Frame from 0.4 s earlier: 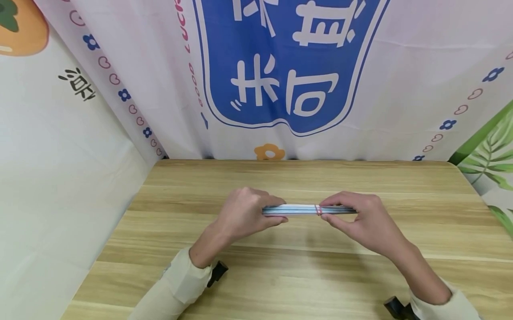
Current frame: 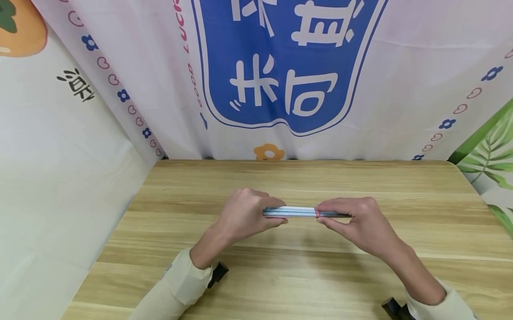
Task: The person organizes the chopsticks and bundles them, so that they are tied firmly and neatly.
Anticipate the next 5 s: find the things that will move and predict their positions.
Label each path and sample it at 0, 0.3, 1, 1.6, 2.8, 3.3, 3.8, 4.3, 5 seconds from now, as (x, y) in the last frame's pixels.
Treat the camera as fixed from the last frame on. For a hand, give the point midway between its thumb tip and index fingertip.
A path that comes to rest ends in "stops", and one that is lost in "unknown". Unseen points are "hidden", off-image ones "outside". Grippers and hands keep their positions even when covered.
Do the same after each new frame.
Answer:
bundle of blue and white chopsticks: (301, 212) (302, 214) (303, 216) (303, 215) (303, 221) (304, 219) (303, 223) (304, 220) (307, 220)
red rubber band: (317, 213) (319, 216) (319, 217) (315, 216) (313, 221) (312, 219) (308, 224) (305, 220) (302, 220)
left hand: (279, 215) (282, 218) (282, 218) (282, 218) (287, 222) (287, 222) (289, 224) (285, 222) (282, 222)
right hand: (310, 216) (308, 218) (313, 220) (307, 219) (302, 222) (304, 223) (298, 224) (305, 222) (334, 224)

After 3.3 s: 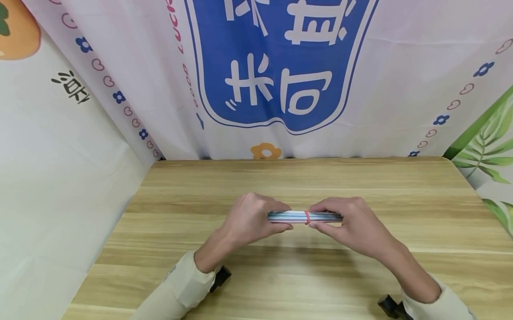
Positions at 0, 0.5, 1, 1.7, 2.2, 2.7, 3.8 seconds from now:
left hand: (284, 220) (285, 222) (282, 220) (279, 220) (269, 222) (261, 221) (262, 224)
right hand: (301, 220) (294, 222) (301, 219) (330, 222) (336, 225) (340, 225) (330, 228)

